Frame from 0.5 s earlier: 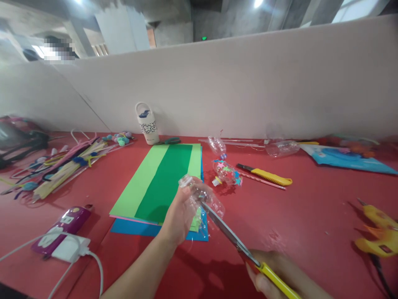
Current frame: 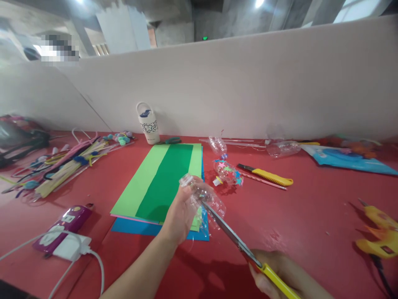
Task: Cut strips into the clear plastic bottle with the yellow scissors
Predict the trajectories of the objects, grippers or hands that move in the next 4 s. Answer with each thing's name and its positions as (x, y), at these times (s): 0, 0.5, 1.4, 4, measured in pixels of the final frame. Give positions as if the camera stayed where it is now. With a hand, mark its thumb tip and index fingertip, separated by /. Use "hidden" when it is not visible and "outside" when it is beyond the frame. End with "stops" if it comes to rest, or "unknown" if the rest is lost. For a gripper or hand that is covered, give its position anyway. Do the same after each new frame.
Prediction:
clear plastic bottle top: (203, 196) (207, 203) (209, 206) (194, 190)
left hand: (193, 183)/(201, 183) (194, 188)/(204, 185) (196, 189)/(210, 191) (188, 183)/(190, 178)

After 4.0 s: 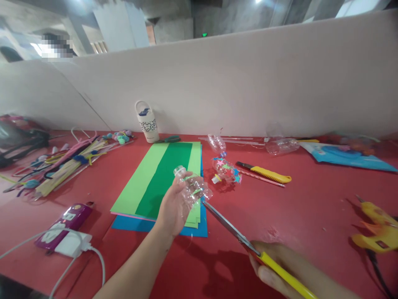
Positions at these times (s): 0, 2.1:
right hand: (247, 270)/(243, 269) (255, 264)/(259, 274)

